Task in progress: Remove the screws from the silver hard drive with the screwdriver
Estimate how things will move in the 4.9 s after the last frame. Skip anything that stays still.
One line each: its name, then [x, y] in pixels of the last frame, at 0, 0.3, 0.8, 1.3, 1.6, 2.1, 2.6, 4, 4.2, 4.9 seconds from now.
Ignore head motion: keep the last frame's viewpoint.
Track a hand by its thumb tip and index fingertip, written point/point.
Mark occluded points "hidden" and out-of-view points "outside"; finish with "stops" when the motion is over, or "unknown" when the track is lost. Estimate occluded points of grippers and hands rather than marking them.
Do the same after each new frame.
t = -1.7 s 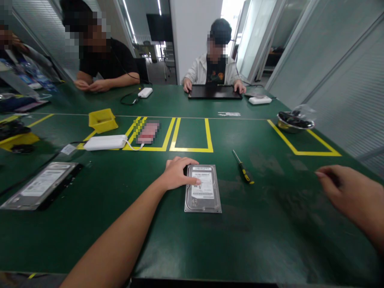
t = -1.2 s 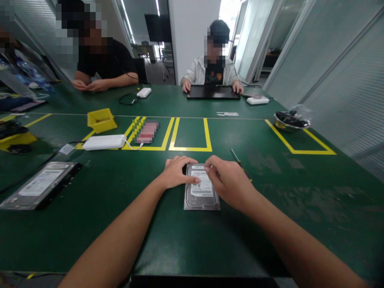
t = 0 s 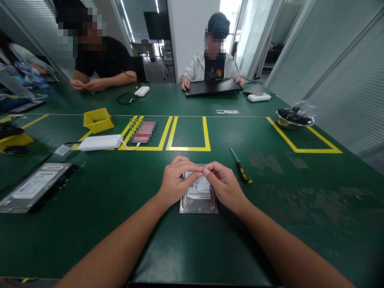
yellow and black screwdriver: [241, 167] [241, 167] [241, 167] [241, 167] [241, 167] [241, 167] [241, 167] [239, 166] [243, 155] [199, 152]
left hand: [203, 172]/[204, 171] [200, 172]/[202, 172] [189, 163]/[189, 165] [184, 183]/[183, 184] [184, 186]/[184, 186] [185, 185]/[186, 186] [185, 186]/[184, 186] [183, 187]/[184, 187] stops
right hand: [204, 170]/[204, 176] [205, 170]/[203, 176] [199, 187]/[199, 190] [198, 187]/[199, 191] [198, 187]/[199, 190] [198, 188]/[199, 191] [198, 188]/[199, 191] [243, 174]/[243, 167] [248, 157]/[250, 153] [208, 141]/[209, 135]

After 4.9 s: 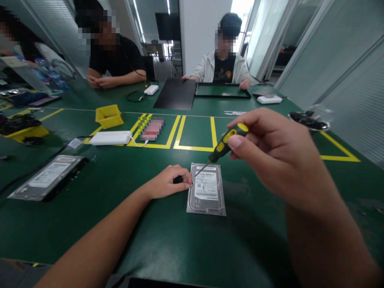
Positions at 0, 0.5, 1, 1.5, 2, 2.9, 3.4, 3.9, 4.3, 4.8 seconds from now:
yellow and black screwdriver: [220, 150] [200, 161] [199, 162] [196, 162] [195, 166] [193, 166] [193, 168] [192, 167] [192, 168] [194, 170]
right hand: [229, 139]/[229, 133] [201, 160]/[201, 154] [199, 161]/[199, 154] [202, 161]/[191, 148] [197, 161]/[192, 160] [198, 161]/[191, 160] [196, 162]/[189, 164] [195, 162]/[188, 162] [197, 163]/[186, 161] [195, 164]/[188, 162]

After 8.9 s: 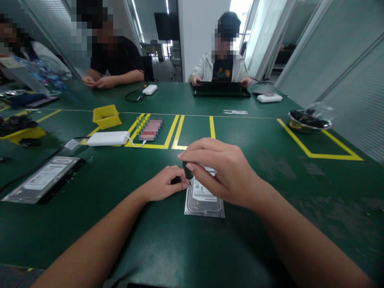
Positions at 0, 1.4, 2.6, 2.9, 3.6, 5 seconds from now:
yellow and black screwdriver: [188, 171] [187, 170] [187, 167] [186, 166] [187, 166] [251, 173]
right hand: [192, 166]/[180, 162] [198, 164]/[181, 162] [188, 167]/[178, 160] [184, 170]/[180, 163] [182, 172]/[181, 162] [253, 180]/[256, 177]

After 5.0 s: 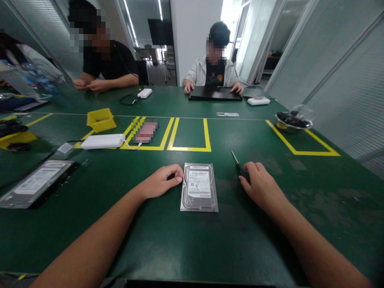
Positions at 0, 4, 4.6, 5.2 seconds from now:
left hand: [183, 178]/[181, 181] [179, 168]/[182, 166] [194, 180]/[196, 180] [206, 186]/[210, 185]
right hand: [242, 176]/[245, 173] [306, 167]/[305, 175] [210, 175]/[212, 183] [209, 180]/[209, 189]

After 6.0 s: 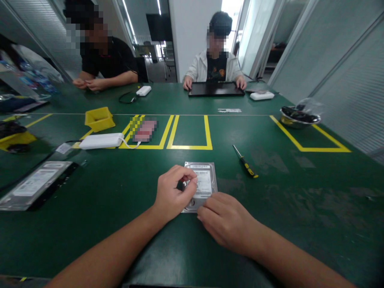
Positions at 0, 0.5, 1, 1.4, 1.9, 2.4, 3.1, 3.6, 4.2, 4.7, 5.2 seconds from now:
left hand: [194, 178]/[195, 181] [195, 185]/[200, 186] [199, 180]/[202, 182] [215, 180]/[216, 183] [218, 183]/[219, 185] [217, 184]/[220, 185] [215, 185]/[218, 185] [216, 186]/[219, 185] [214, 184]/[217, 184] [215, 189]/[217, 189] [215, 189]/[216, 188]
right hand: [203, 216]/[204, 221] [201, 218]/[205, 224] [202, 220]/[205, 224] [202, 223]/[204, 225] [203, 224]/[205, 225] [203, 224]/[206, 225] [204, 224]/[208, 226] [204, 223]/[207, 225] [206, 221]/[211, 226] [232, 181]/[228, 183] [227, 189]/[222, 193]

